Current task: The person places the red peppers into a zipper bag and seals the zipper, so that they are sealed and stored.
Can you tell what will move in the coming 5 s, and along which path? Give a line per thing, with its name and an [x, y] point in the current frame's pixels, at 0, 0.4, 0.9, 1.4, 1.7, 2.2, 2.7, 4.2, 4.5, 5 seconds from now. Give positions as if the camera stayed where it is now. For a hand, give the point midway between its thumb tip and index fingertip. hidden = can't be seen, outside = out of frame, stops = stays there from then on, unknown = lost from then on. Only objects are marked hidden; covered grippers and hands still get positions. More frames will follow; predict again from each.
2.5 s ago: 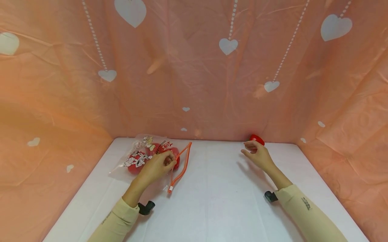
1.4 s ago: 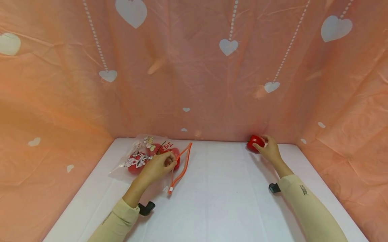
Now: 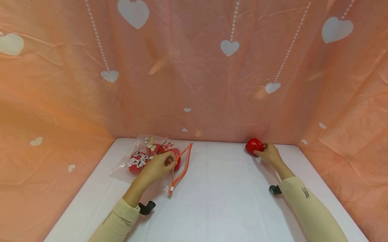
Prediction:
red bell pepper: [254, 147] [247, 149] [235, 151] [225, 152] [218, 154] [209, 158] [200, 161] [181, 172] [180, 172] [177, 171]
right hand: [257, 149] [250, 151] [238, 152] [228, 154] [222, 156] [211, 160] [203, 163] [182, 171] stops

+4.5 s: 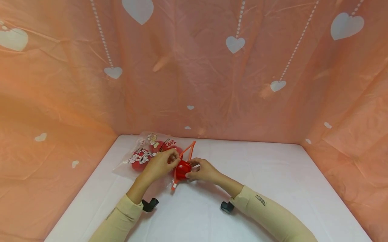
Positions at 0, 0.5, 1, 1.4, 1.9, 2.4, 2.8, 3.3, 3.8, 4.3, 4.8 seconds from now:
red bell pepper: [182, 170] [180, 169] [177, 170] [173, 171] [170, 173] [168, 171] stops
left hand: [177, 161] [177, 161] [177, 161] [177, 161] [177, 161] [174, 164] [168, 175] [162, 187] [161, 195] [163, 199] [165, 200]
right hand: [185, 170] [183, 170] [178, 170] [176, 171] [177, 172] [179, 179] [178, 185] [172, 190] [170, 192] stops

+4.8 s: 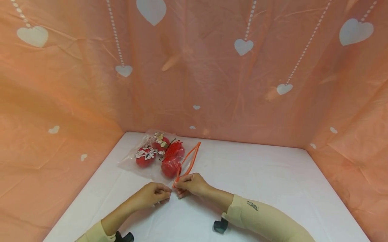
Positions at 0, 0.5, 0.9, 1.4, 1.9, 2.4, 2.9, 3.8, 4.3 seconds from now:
left hand: [168, 196] [169, 189] [170, 186] [171, 183] [171, 183] [171, 182] [172, 181] [175, 187] [175, 187]
right hand: [172, 186] [172, 184] [172, 182] [171, 181] [172, 181] [173, 179] [172, 179] [183, 171] [189, 161]

